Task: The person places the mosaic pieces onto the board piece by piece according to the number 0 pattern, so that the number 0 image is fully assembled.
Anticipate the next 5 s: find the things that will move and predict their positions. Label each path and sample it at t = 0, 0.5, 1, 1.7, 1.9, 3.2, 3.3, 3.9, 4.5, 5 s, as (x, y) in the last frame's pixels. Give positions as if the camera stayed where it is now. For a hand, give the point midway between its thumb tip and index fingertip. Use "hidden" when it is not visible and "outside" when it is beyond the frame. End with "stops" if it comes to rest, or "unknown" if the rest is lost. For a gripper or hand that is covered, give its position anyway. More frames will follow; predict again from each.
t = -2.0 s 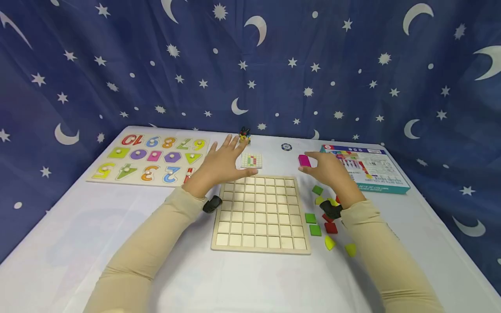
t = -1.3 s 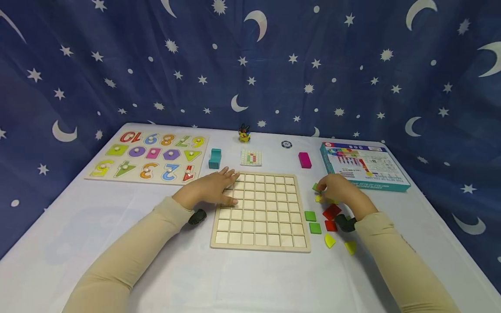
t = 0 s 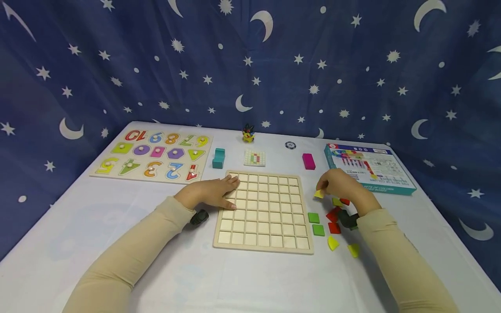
yellow quarter-circle tile: (319, 194) (280, 182) (254, 184) stops
yellow quarter-circle tile: (337, 202) (337, 202) (337, 202) (337, 202) (336, 202) (334, 201) (335, 201) (315, 194) (278, 186) (273, 187)
right hand: (318, 193) (280, 179) (253, 181) (254, 184) (269, 182) (332, 204) (331, 203) (312, 191) (276, 183) (271, 184)

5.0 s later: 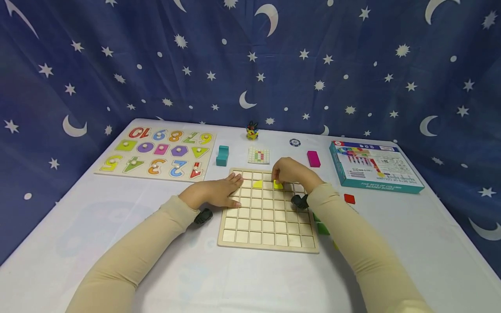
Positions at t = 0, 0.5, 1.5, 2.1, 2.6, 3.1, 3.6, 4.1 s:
red square tile: (350, 199) (350, 199) (350, 199) (350, 199) (350, 198) (341, 200) (309, 186) (273, 183)
right hand: (275, 182) (275, 183) (323, 186) (331, 192) (345, 200) (338, 196) (307, 183) (271, 180)

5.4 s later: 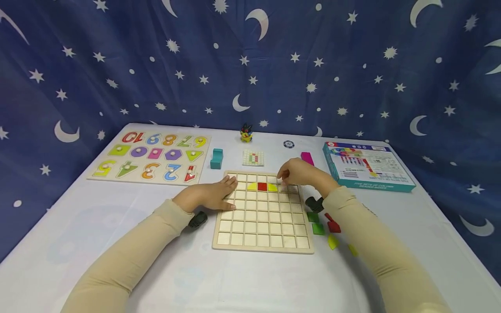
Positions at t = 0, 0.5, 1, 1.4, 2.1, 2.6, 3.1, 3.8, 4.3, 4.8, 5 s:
red square tile: (338, 212) (338, 212) (337, 212) (338, 211) (329, 201) (301, 192) (277, 192) (272, 196) stops
right hand: (279, 182) (320, 199) (334, 214) (334, 216) (328, 200) (301, 189) (275, 190) (270, 194) (299, 200) (324, 215) (325, 217)

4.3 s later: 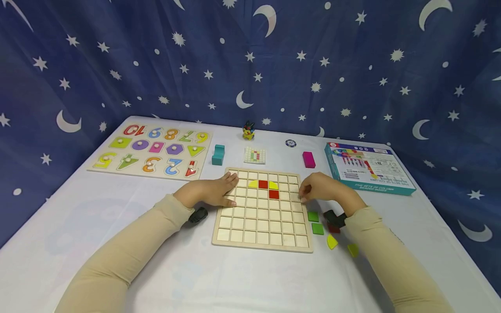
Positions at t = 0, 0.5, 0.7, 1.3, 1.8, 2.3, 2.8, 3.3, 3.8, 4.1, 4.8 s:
red square tile: hidden (330, 216) (329, 215) (326, 211) (321, 208) (299, 202) (276, 202) stops
right hand: (301, 199) (325, 215) (326, 217) (323, 212) (318, 205) (297, 199) (273, 198) (272, 202) (287, 202) (312, 211) (330, 227)

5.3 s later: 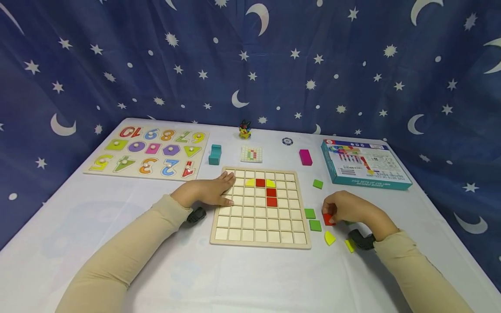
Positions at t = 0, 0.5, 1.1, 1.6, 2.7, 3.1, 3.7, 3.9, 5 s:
red square tile: (329, 219) (324, 212) (294, 205) (276, 208) (273, 212) stops
yellow quarter-circle tile: (350, 246) (350, 246) (350, 246) (350, 246) (350, 246) (350, 246) (350, 246) (350, 246) (342, 233)
right hand: (327, 221) (324, 209) (293, 202) (275, 205) (278, 204) (299, 206) (324, 226) (328, 232) (339, 236)

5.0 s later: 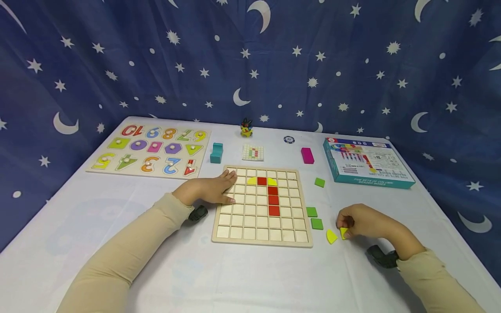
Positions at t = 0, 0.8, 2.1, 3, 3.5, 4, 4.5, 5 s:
yellow quarter-circle tile: (344, 232) (301, 216) (275, 221) stops
green square tile: (317, 223) (317, 223) (317, 223) (317, 223) (315, 221) (315, 217) (313, 216) (307, 210)
right hand: (340, 235) (301, 214) (281, 214) (325, 237) (322, 233) (312, 219) (311, 217) (305, 207)

